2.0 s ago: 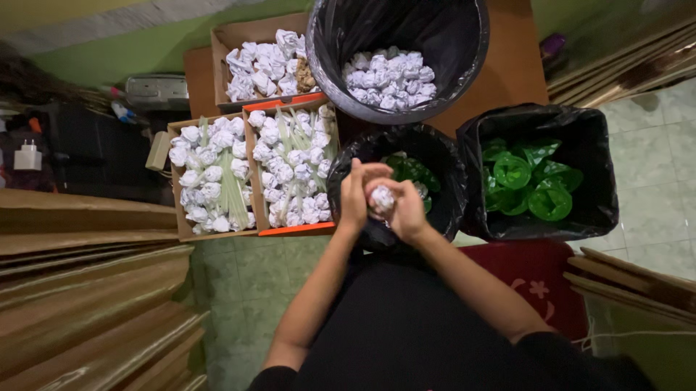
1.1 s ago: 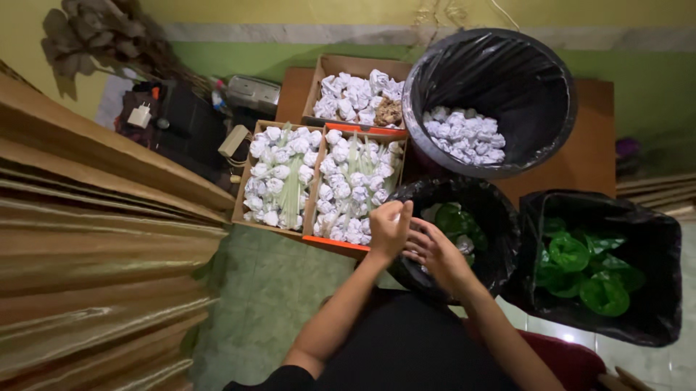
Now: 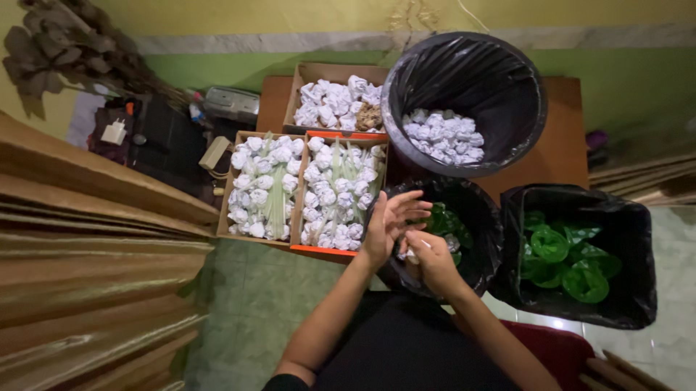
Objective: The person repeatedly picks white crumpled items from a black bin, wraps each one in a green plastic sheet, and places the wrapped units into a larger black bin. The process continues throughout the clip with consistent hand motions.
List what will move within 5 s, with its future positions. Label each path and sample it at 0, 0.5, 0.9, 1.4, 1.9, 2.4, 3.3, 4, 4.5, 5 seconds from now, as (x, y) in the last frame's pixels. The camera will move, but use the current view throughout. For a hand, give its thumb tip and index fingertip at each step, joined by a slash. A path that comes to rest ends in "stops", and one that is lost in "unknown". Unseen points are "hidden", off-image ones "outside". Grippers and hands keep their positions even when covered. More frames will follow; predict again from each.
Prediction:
crumpled white paper ball: (414, 250) (434, 197) (447, 160) (462, 121) (460, 126) hidden hidden hidden hidden hidden
left hand: (379, 192)/(421, 193) (431, 195)/(444, 222) (441, 159)/(457, 187) (457, 124)/(454, 123) (460, 133)/(452, 133) (468, 142)/(466, 142) (420, 209)/(420, 215) (420, 210)/(419, 215) stops
right hand: (410, 235)/(403, 251) (426, 216)/(412, 225) (434, 188)/(420, 194) (458, 133)/(465, 112) (462, 134)/(466, 112) (479, 142)/(480, 131) (413, 257)/(414, 256) (402, 251)/(393, 235) (428, 276)/(430, 267) (421, 261)/(420, 259)

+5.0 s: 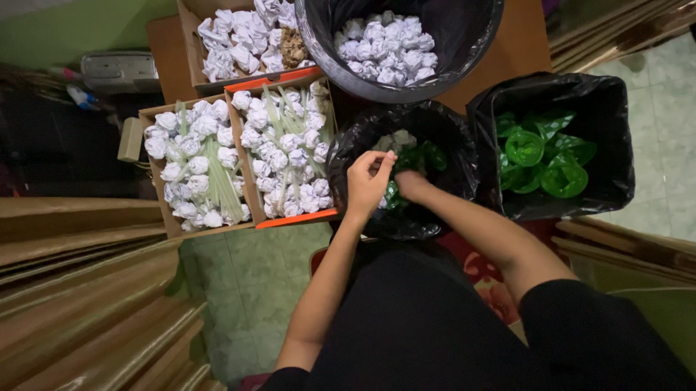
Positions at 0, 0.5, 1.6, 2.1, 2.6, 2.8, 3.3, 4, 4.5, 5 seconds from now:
crumpled white paper ball: hidden (397, 179) (442, 175) (431, 194) (415, 195) (409, 206) (418, 194) (432, 174) (428, 107) (385, 19)
left hand: (391, 154)/(391, 156) (391, 155)/(391, 159) (402, 182)/(401, 169) (421, 162)/(427, 160) (389, 148)/(416, 157) (406, 158)/(444, 180) (420, 161)/(436, 189) (428, 194)/(433, 162) (423, 118)/(432, 94) (379, 18)/(376, 8)
right hand: (399, 186)/(397, 185) (403, 178)/(399, 159) (453, 161)/(436, 169) (434, 169)/(427, 188) (392, 187)/(398, 205) (398, 180)/(404, 199) (409, 171)/(399, 188) (431, 180)/(421, 158) (424, 111)/(416, 95) (384, 24)/(378, 11)

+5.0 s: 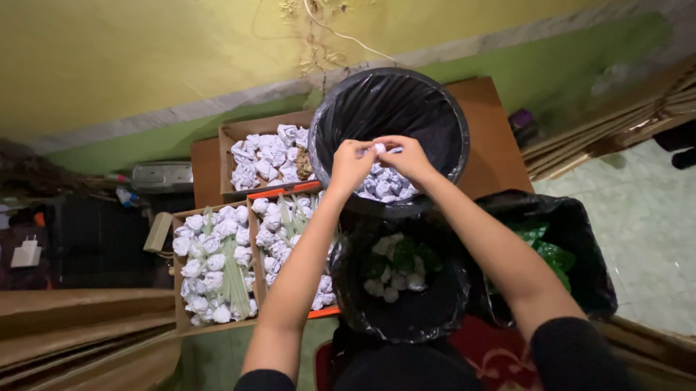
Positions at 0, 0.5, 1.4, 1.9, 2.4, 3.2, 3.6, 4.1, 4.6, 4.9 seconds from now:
crumpled white paper ball: hidden hidden hidden hidden hidden (411, 257) (410, 260) (411, 263) (397, 261) (397, 265)
left hand: (374, 149)/(372, 142) (370, 144)/(366, 149) (382, 178)/(385, 170) (391, 250)/(395, 246) (386, 258)/(390, 253) (410, 277)/(405, 254) (411, 271)/(409, 260) (403, 263)/(407, 262) (386, 251)/(392, 252) (383, 257)/(388, 261)
right hand: (379, 152)/(375, 143) (373, 153)/(367, 149) (402, 175)/(395, 173) (401, 277)/(395, 273) (393, 280)/(397, 280) (428, 256)/(423, 250) (427, 270)/(425, 244) (419, 272)/(412, 261) (403, 281)/(400, 253) (403, 278)/(399, 259)

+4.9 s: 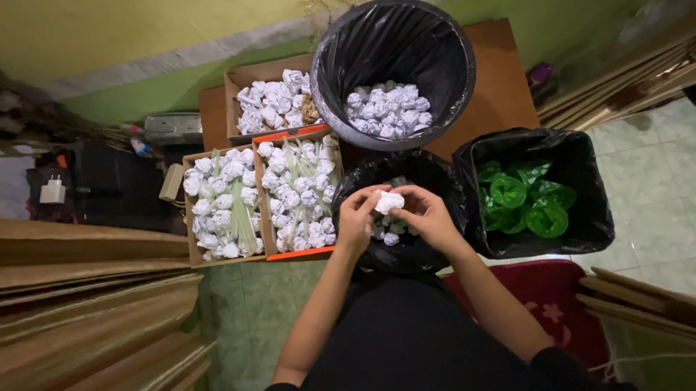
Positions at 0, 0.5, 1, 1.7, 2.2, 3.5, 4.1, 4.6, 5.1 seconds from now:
crumpled white paper ball: (388, 202) (395, 205) (395, 208) (378, 208) (367, 208) hidden (389, 81) (393, 91) (394, 90)
left hand: (375, 194)/(380, 199) (388, 213)/(386, 201) (389, 215)/(386, 210) (359, 188)/(382, 210) (351, 188)/(359, 185) (376, 141)/(378, 162) (393, 77)/(390, 72) (394, 95)/(385, 95) (397, 93)/(394, 97)
right hand: (393, 213)/(391, 195) (397, 212)/(400, 202) (396, 193)/(382, 190) (360, 196)/(349, 211) (383, 193)/(360, 192) (391, 175)/(382, 161) (392, 91)/(390, 80) (392, 105)/(393, 95) (395, 101)/(393, 89)

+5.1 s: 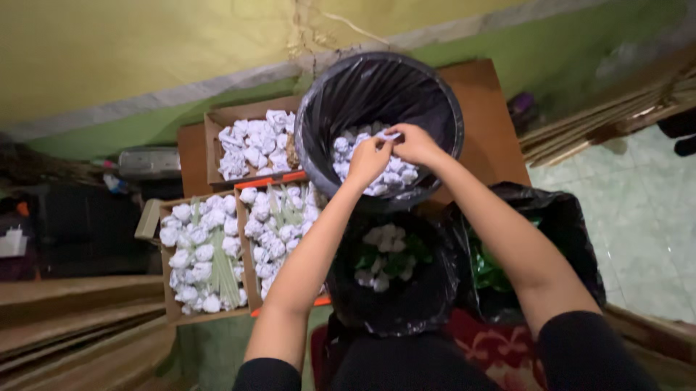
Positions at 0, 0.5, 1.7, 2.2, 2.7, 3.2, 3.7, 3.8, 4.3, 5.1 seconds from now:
crushed green plastic cup: (400, 264) (400, 264) (414, 268) (469, 258) (537, 256) (566, 239) (550, 230) (546, 223) stops
left hand: (391, 142)/(388, 144) (390, 202)/(387, 203) (412, 291)/(410, 242) (472, 272)/(474, 236) (544, 272)/(546, 247) (566, 251)/(574, 233) (551, 236)/(554, 229) (532, 236)/(534, 229) (406, 238)/(411, 242) (362, 241)/(367, 244)
right hand: (389, 147)/(386, 134) (403, 205)/(402, 199) (415, 262)/(424, 252) (485, 268)/(481, 255) (558, 270)/(557, 253) (584, 260)/(602, 249) (573, 250)/(587, 232) (586, 252)/(600, 235) (515, 267)/(518, 254) (376, 241)/(381, 235)

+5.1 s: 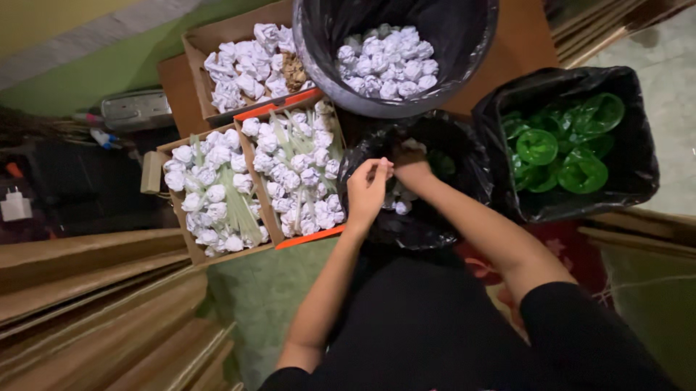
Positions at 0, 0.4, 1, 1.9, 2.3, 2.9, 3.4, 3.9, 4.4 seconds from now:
crumpled white paper ball: hidden hidden (426, 157) (372, 177) (377, 183) (412, 180) (401, 184) hidden hidden
crumpled white paper ball: hidden hidden hidden hidden (415, 157) (427, 162) (424, 178) (461, 153) (439, 177)
left hand: (384, 160)/(390, 164) (382, 160)/(387, 165) (425, 179)/(420, 145) (387, 174)/(369, 173) (392, 174)/(396, 155) (429, 176)/(429, 155) (426, 182)/(418, 175) (395, 165)/(389, 192) (445, 184)/(436, 166)
right hand: (393, 165)/(397, 159) (408, 183)/(406, 182) (429, 154)/(432, 149) (393, 188)/(394, 187) (416, 168)/(428, 164) (434, 164)/(428, 166) (433, 187)/(418, 167) (466, 136)/(456, 153) (437, 160)/(432, 172)

